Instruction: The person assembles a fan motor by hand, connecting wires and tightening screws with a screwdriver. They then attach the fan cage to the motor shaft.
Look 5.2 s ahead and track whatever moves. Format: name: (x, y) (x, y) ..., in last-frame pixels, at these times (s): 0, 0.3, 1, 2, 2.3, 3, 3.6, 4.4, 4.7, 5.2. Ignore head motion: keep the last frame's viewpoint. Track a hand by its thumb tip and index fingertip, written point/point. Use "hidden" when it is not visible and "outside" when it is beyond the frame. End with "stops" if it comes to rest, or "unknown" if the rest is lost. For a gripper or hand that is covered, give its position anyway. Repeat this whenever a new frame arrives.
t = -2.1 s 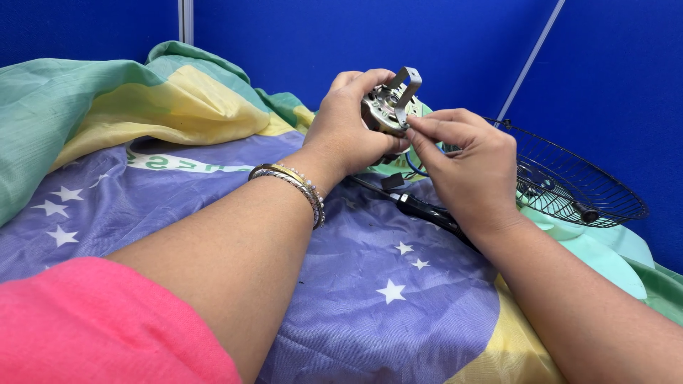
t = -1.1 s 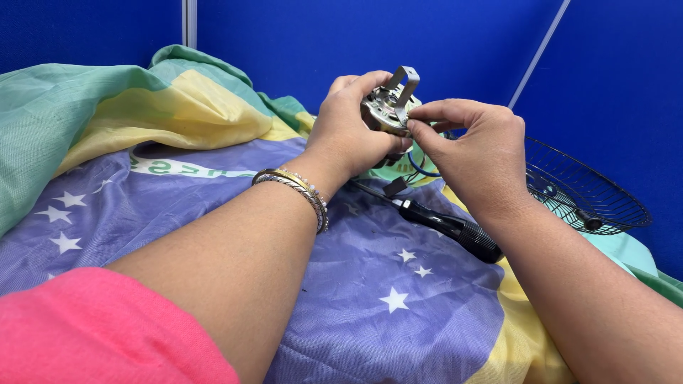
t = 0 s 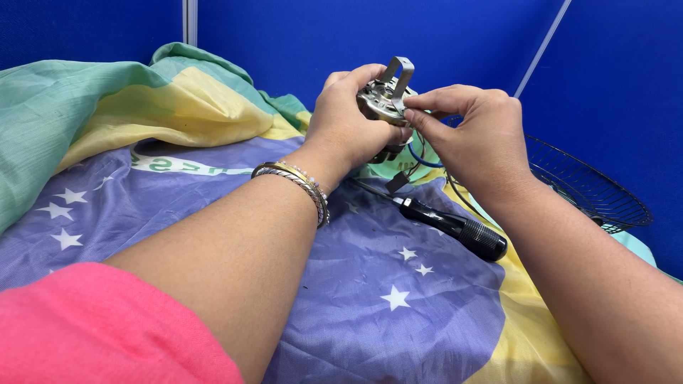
metal fan motor with bracket and wires: (385, 107) (386, 106) (383, 103) (383, 101) (381, 100) (384, 105) (398, 111) (385, 104) stops
small screw: (404, 107) (405, 107) (403, 99) hidden hidden hidden (419, 97) (408, 98) stops
left hand: (409, 135)/(382, 70) (410, 134)/(381, 68) (410, 128)/(375, 64) (407, 117)/(374, 64) (403, 116)/(372, 65) (403, 128)/(373, 64) (418, 135)/(396, 70) (413, 127)/(394, 75) stops
right hand: (409, 116)/(409, 99) (410, 114)/(410, 97) (411, 104)/(406, 89) (424, 109)/(416, 93) (365, 277)/(334, 226) (422, 253)/(407, 244) (426, 102)/(422, 88) (415, 105)/(403, 95) (415, 100)/(405, 87) (413, 100)/(414, 83)

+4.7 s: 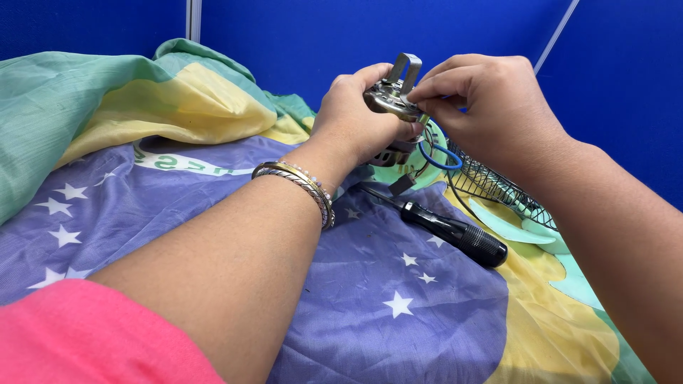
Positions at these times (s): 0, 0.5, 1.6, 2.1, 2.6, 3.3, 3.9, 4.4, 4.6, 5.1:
left hand: (422, 130)/(401, 73) (421, 134)/(400, 75) (420, 133)/(398, 75) (421, 133)/(399, 74) (421, 132)/(396, 74) (423, 132)/(403, 78) (422, 129)/(390, 69) (413, 120)/(383, 67) (416, 125)/(390, 68) (413, 141)/(400, 75)
right hand: (423, 104)/(414, 90) (421, 104)/(423, 86) (418, 104)/(419, 91) (423, 101)/(427, 93) (422, 103)/(427, 93) (421, 106)/(424, 90) (423, 108)/(424, 91) (392, 278)/(364, 224) (400, 256)/(389, 228) (447, 245)/(428, 240)

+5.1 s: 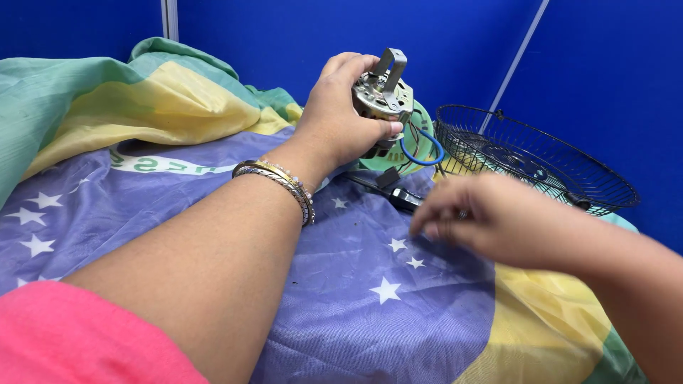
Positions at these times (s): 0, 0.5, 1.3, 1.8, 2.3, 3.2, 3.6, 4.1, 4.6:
metal fan motor with bracket and wires: (383, 103) (396, 109) (403, 112) (404, 111) (403, 110) (400, 107) (396, 105) (391, 103) (389, 106)
black-handled screwdriver: (411, 202) (411, 202) (411, 202) (411, 202) (411, 202) (411, 202) (411, 202) (461, 193) (605, 129)
small screw: hidden (420, 124) (416, 125) (417, 124) (409, 128) (410, 127) (403, 127) stops
left hand: (398, 128)/(380, 60) (403, 145)/(394, 73) (417, 145)/(415, 75) (406, 135)/(414, 74) (414, 133)/(414, 74) (405, 129)/(405, 66) (396, 131)/(400, 66) (394, 129)/(393, 63) (393, 136)/(398, 64)
right hand: (436, 230)/(418, 226) (427, 119)/(418, 116) (425, 124)/(415, 120) (425, 121)/(426, 111) (413, 131)/(411, 119) (420, 130)/(420, 105) (480, 226)/(491, 216) (481, 220)/(487, 195) (667, 154)/(663, 162)

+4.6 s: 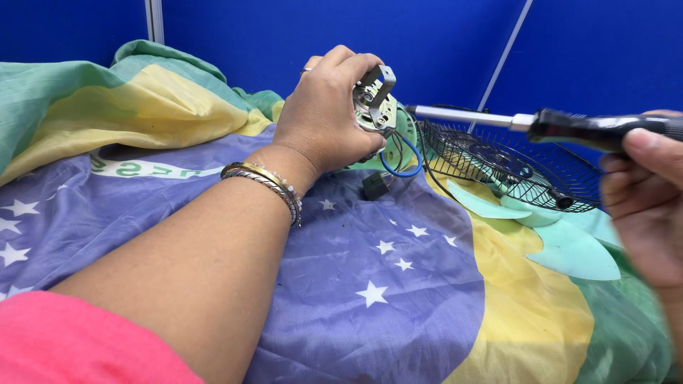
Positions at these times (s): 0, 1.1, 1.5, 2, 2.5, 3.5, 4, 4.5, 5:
metal fan motor with bracket and wires: (374, 108) (382, 128) (383, 132) (384, 135) (384, 142) stops
black-handled screwdriver: (582, 129) (552, 164) (550, 165) (550, 167) (549, 168) (552, 176) (556, 182) (559, 167) (555, 171)
small screw: (385, 131) (388, 147) (388, 150) (389, 154) (387, 163) (392, 166) (394, 163) stops
left hand: (378, 138)/(381, 66) (378, 150)/(395, 100) (378, 153)/(395, 104) (377, 156)/(397, 107) (378, 161)/(397, 118) (377, 160)/(395, 117) (376, 160)/(396, 116) stops
right hand: (645, 152)/(641, 160) (583, 171)/(614, 156) (584, 172)/(616, 155) (580, 167)/(622, 149) (611, 163)/(648, 150) (639, 198)/(662, 139) (637, 178)/(656, 173) (649, 180)/(675, 131) (649, 194)/(681, 130)

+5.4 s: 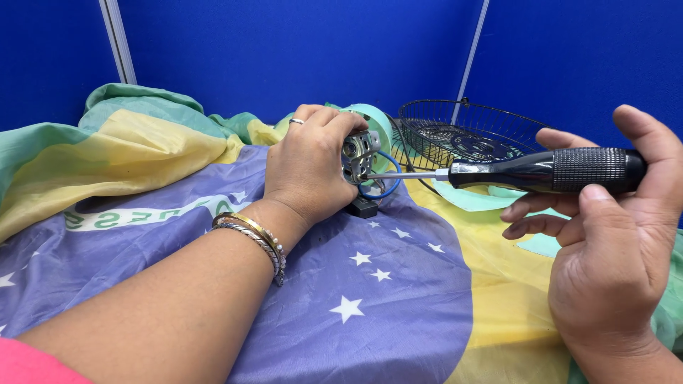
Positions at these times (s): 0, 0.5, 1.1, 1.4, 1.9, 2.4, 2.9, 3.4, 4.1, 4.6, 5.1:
right hand: (593, 194)/(629, 109) (592, 178)/(621, 121) (586, 177)/(614, 123) (583, 185)/(636, 112) (579, 196)/(616, 121) (576, 197)/(609, 124) (575, 196)/(607, 130) (574, 197)/(605, 134) (579, 195)/(611, 131) (579, 179)/(627, 117) (574, 165)/(612, 146)

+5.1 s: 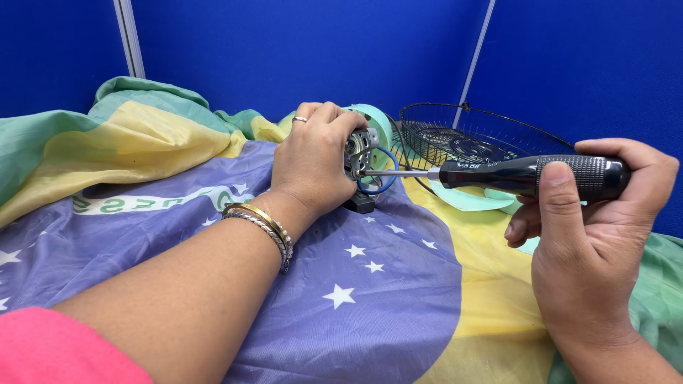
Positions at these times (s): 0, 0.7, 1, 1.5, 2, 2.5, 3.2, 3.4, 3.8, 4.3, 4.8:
right hand: (557, 169)/(592, 153) (567, 202)/(591, 145) (568, 201)/(595, 146) (562, 192)/(597, 133) (565, 188)/(596, 134) (566, 187)/(597, 137) (583, 180)/(602, 134) (571, 164)/(596, 157) (580, 177)/(601, 131) (581, 179)/(590, 145) (583, 197)/(603, 133)

